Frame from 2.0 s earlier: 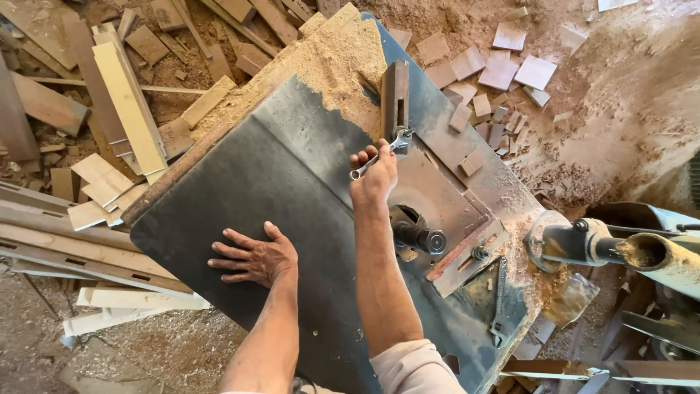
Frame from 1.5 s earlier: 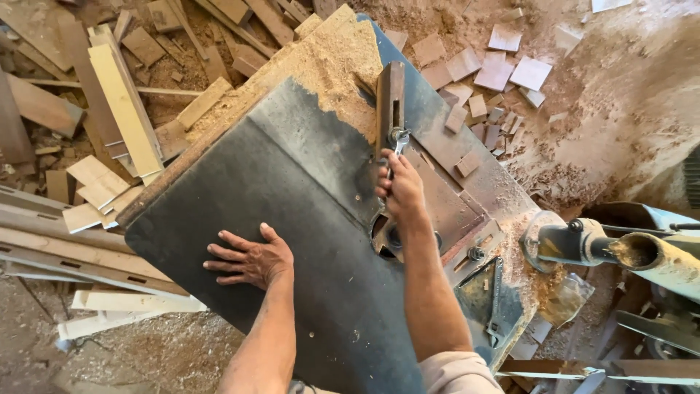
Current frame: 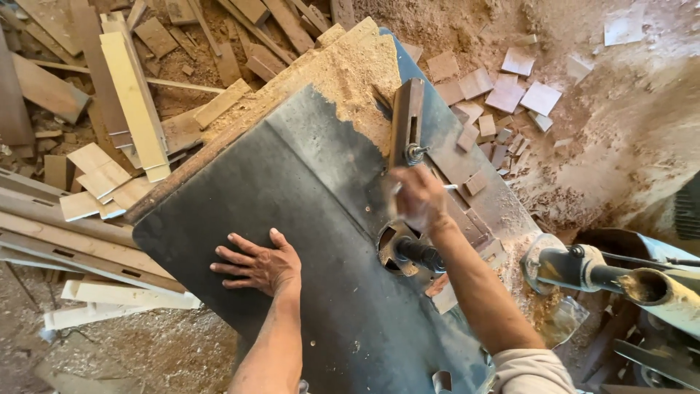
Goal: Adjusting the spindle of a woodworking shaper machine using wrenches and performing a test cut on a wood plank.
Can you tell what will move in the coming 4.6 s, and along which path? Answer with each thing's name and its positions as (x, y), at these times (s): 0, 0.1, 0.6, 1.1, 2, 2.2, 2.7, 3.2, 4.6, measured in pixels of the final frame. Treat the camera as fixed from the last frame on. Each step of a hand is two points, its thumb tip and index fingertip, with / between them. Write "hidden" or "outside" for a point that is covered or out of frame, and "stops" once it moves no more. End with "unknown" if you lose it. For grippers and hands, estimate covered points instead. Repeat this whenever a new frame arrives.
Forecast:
small silver combination wrench: (424, 188) (435, 157) (428, 144) (426, 87) (450, 146) (430, 159) (446, 168) (436, 158) (467, 166)
right hand: (399, 184)/(387, 177) (417, 153)/(433, 139) (413, 148)/(417, 138) (405, 90)/(425, 69) (423, 150)/(433, 161) (411, 158)/(428, 161) (416, 147)/(434, 159) (419, 157)/(427, 153) (473, 134)/(462, 146)

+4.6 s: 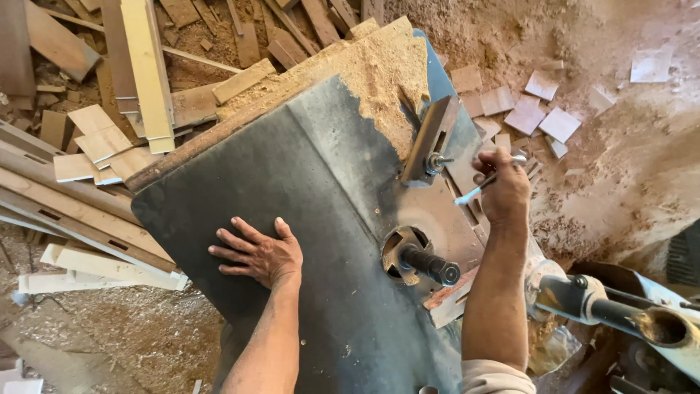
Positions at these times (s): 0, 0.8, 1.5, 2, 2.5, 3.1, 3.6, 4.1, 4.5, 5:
small silver combination wrench: (488, 181) (470, 186) (460, 192) (452, 188) (464, 136) (447, 194) (490, 172) (451, 169) stops
dark slotted metal fence bracket: (430, 141) (430, 141) (430, 141) (430, 141) (430, 141) (430, 141) (430, 141) (437, 140) (439, 145) (437, 154)
left hand: (278, 222)/(234, 220) (279, 220)/(234, 219) (278, 220)/(235, 219) (277, 220)/(234, 219) (278, 220)/(234, 218) (278, 221)/(235, 220) (280, 220)/(234, 218) (436, 194)/(410, 161) (423, 185)/(417, 157) (413, 195)/(411, 162)
right hand: (500, 148)/(486, 159) (497, 188)/(479, 186) (496, 208)/(469, 187) (458, 203)/(456, 194) (470, 116)/(476, 126) (441, 214)/(434, 200) (524, 181)/(516, 179) (427, 170)/(446, 149) stops

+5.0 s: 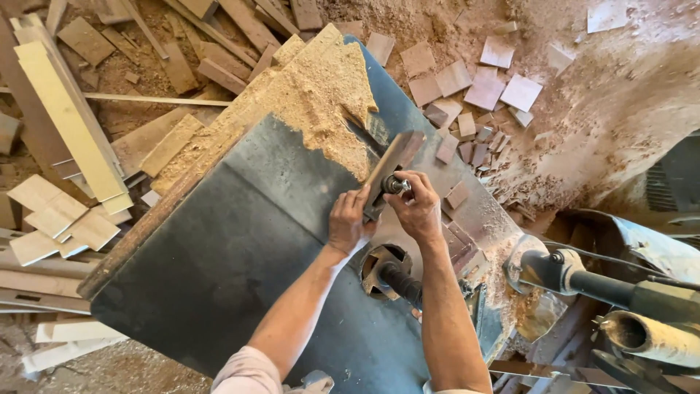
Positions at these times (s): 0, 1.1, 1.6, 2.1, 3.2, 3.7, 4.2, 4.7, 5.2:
small silver combination wrench: (406, 188) (404, 175) outside (426, 357) hidden hidden (458, 272) stops
dark slotted metal fence bracket: (392, 173) (380, 203) (375, 207) stops
left hand: (377, 216)/(367, 185) (358, 226)/(357, 203) (321, 319)/(322, 299) (301, 371)/(298, 351) outside outside outside outside unknown
right hand: (385, 195)/(397, 175) (427, 203)/(432, 192) outside/(376, 392) (434, 377)/(442, 368) unknown

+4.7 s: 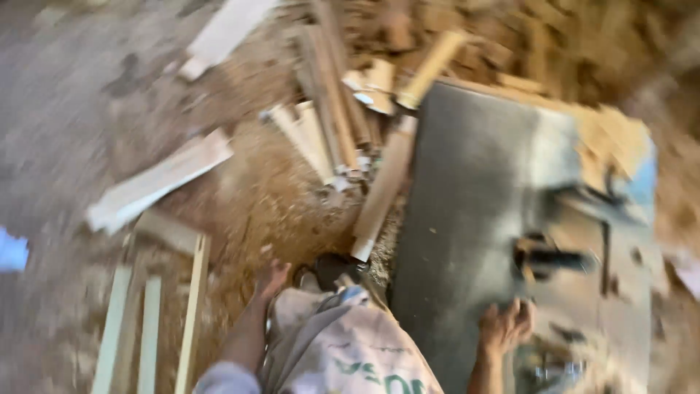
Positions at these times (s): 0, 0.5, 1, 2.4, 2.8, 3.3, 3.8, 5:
large adjustable wrench: (537, 392) (537, 392) (552, 384) (490, 319) (528, 353) (540, 332) (542, 328) (554, 336)
right hand: (494, 309)/(516, 301) (518, 393)/outside (537, 381)/(532, 391) (480, 314)/(478, 317) (551, 340)/(542, 340) (560, 332)/(555, 333) (556, 329)/(558, 333) (567, 333)/(566, 334)

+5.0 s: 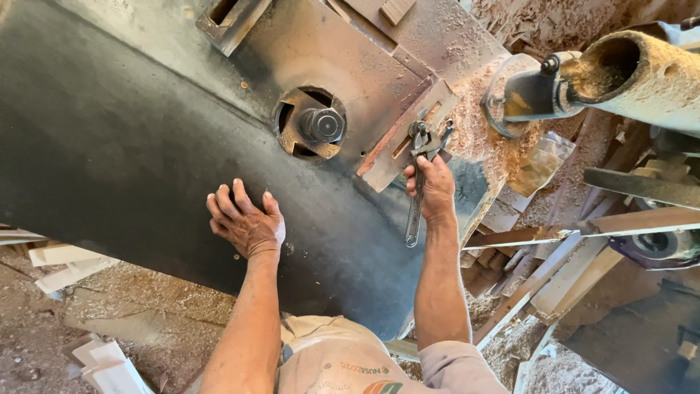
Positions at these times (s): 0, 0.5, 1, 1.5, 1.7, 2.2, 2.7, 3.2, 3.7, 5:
large adjustable wrench: (418, 184) (418, 183) (419, 183) (422, 182) (423, 182) (422, 175) (474, 147) (468, 72) (424, 52) (463, 206)
left hand: (265, 194)/(237, 182) (266, 194)/(237, 181) (266, 193)/(238, 181) (267, 193)/(239, 180) (268, 194)/(239, 181) (269, 191)/(241, 179) (272, 193)/(242, 179) (276, 186)/(246, 177) (278, 185)/(249, 176) (276, 194)/(247, 180)
right hand: (422, 159)/(423, 158) (424, 148)/(423, 157) (424, 147)/(425, 156) (424, 145)/(424, 155) (419, 166)/(420, 165) (424, 214)/(419, 219) (517, 150)/(513, 164) (468, 26)/(509, 12) (414, 16)/outside (498, 203)/(487, 199)

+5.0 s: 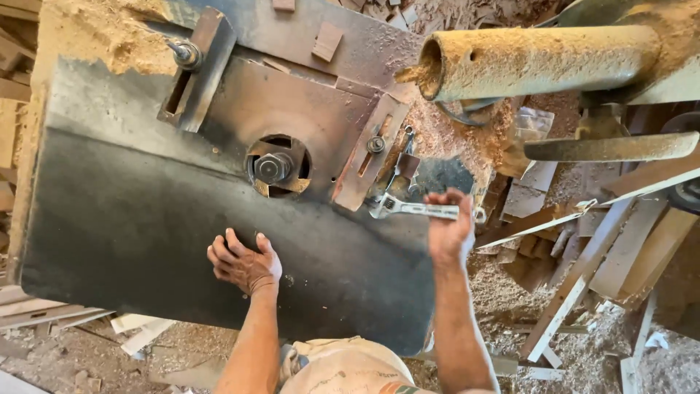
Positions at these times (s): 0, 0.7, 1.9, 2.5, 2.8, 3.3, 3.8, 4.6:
large adjustable wrench: (427, 209) (420, 234) (363, 203) (347, 197) (348, 195) (348, 192) (361, 196) (400, 129)
right hand: (460, 199)/(448, 197) (417, 258)/(428, 258) (374, 176)/(373, 181) (363, 169)/(358, 175) (365, 166)/(359, 173) (363, 164)/(362, 171) (371, 159)/(371, 168) (400, 139)/(402, 126)

